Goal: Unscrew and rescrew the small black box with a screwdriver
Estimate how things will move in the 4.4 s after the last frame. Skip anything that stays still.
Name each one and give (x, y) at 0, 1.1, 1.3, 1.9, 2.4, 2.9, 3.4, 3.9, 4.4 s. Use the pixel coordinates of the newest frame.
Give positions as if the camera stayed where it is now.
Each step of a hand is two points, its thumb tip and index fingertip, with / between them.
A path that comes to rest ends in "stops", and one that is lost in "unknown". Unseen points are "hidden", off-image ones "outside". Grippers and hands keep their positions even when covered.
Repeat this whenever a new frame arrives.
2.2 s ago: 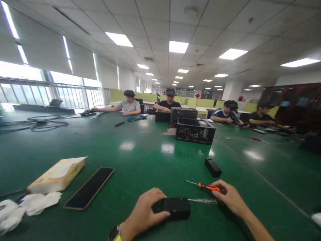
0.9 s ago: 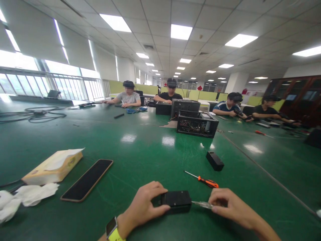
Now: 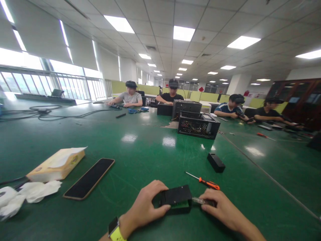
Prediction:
small black box: (175, 199) (183, 204) (211, 175) (238, 174) (239, 177) stops
small black box: (216, 163) (216, 163) (216, 163) (216, 163) (216, 164) (170, 197) stops
orange and black screwdriver: (207, 183) (207, 183) (207, 183) (207, 183) (207, 183) (207, 183) (204, 178) (202, 189) (203, 189)
left hand: (167, 207)/(169, 195) (170, 214)/(172, 188) (166, 201)/(167, 182) (164, 198)/(167, 188) (164, 198)/(167, 190) (167, 204)/(166, 186) (169, 204)/(167, 190) (169, 205)/(167, 191) (170, 208)/(167, 191)
right hand: (201, 206)/(200, 207) (187, 215)/(183, 197) (213, 181)/(213, 173) (230, 170)/(243, 169) (219, 164)/(221, 162) (182, 208)/(177, 194) (204, 178)/(202, 180) (203, 190)/(204, 193) (203, 190)/(204, 195)

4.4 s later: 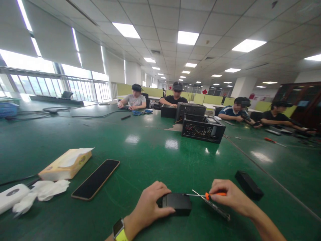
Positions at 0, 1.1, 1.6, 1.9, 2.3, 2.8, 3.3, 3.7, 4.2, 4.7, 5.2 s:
orange and black screwdriver: (213, 195) (195, 174) (194, 171) (192, 171) (195, 174) (200, 180) (195, 171) (196, 170) (195, 173) stops
right hand: (211, 196)/(211, 202) (193, 147)/(188, 156) (194, 145)/(190, 150) (191, 149)/(192, 154) (187, 153)/(191, 162) (200, 169)/(201, 176) (189, 164)/(201, 175) (197, 165)/(199, 166) (198, 170)/(193, 166) (195, 167)/(195, 169) (194, 170)/(194, 171)

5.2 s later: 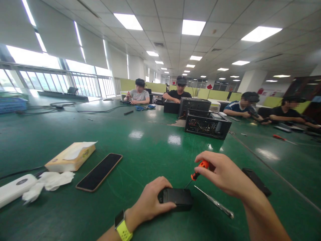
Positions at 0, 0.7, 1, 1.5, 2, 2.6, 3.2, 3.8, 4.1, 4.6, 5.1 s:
orange and black screwdriver: (199, 171) (195, 178) (193, 178) (190, 177) (193, 185) (191, 183) (191, 181) (193, 183) (189, 180) (190, 186) (189, 181)
right hand: (197, 166)/(196, 167) (192, 162)/(200, 175) (191, 162)/(199, 175) (189, 170)/(190, 174) (188, 176)/(191, 181) (189, 177)/(188, 180) (194, 179)/(190, 178) (186, 175)/(206, 183) (189, 176)/(187, 173) (184, 181)/(202, 186) (195, 179)/(183, 165)

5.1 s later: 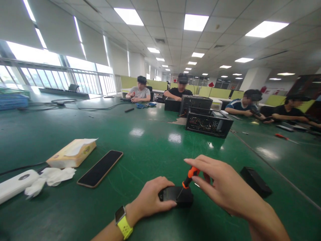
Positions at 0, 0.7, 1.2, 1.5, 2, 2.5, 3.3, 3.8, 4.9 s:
orange and black screwdriver: (190, 179) (193, 183) (199, 178) (193, 182) (191, 176) (186, 173) (198, 167) (203, 178) (202, 178)
clear-handled tester screwdriver: (215, 201) (215, 201) (215, 201) (215, 201) (215, 201) (215, 201) (215, 201) (215, 201) (214, 211)
left hand: (176, 205)/(176, 189) (177, 205)/(176, 189) (176, 206)/(176, 190) (177, 206)/(176, 190) (177, 206)/(176, 190) (177, 212)/(172, 186) (176, 206)/(173, 189) (173, 202)/(173, 191) (173, 202)/(173, 190)
right hand: (196, 177)/(184, 163) (190, 180)/(192, 182) (195, 176)/(198, 180) (191, 178)/(192, 182) (189, 172)/(190, 178) (185, 170)/(186, 175) (197, 163)/(199, 166) (207, 182)/(205, 178) (211, 209)/(210, 214)

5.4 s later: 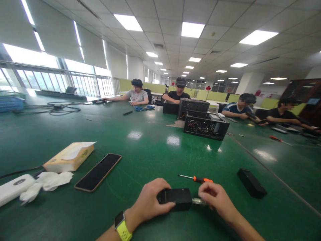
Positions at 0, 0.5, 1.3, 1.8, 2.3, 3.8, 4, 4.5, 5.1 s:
small black box: (252, 183) (252, 183) (252, 183) (252, 183) (252, 183) (252, 183) (252, 183) (254, 173) (178, 208)
small black box: (175, 198) (173, 196) (173, 198) (175, 205) (181, 210) (226, 172) (218, 161) stops
clear-handled tester screwdriver: (201, 202) (199, 192) (207, 194) (204, 193) stops
left hand: (172, 204)/(172, 194) (172, 204)/(171, 193) (173, 205)/(173, 193) (176, 216)/(178, 196) (179, 222)/(178, 201) (170, 195)/(172, 191) (171, 196)/(172, 189) (170, 196)/(173, 185) (179, 221)/(178, 197)
right hand: (197, 194)/(200, 198) (201, 185)/(197, 187) (209, 199)/(210, 199) (202, 195)/(202, 193) (186, 227)/(184, 203) (223, 173)/(223, 186) (223, 175)/(225, 172) (252, 171)/(262, 171) (192, 195)/(190, 183)

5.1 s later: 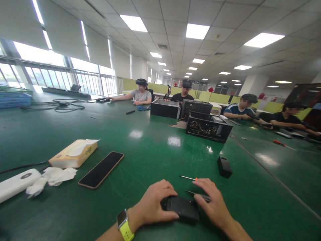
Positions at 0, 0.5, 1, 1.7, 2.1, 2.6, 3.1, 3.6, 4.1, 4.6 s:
orange and black screwdriver: (197, 179) (213, 182) (215, 184) (211, 182) (206, 181) (204, 182) (198, 183) (199, 191) (206, 194) (207, 192)
right hand: (194, 196)/(192, 184) (220, 175)/(215, 176) (226, 176)/(219, 174) (223, 175)/(216, 164) (202, 177)/(197, 168) (205, 180)/(201, 175) (201, 176)/(199, 175) (205, 193)/(196, 182) (206, 194)/(198, 182) (208, 191)/(200, 182)

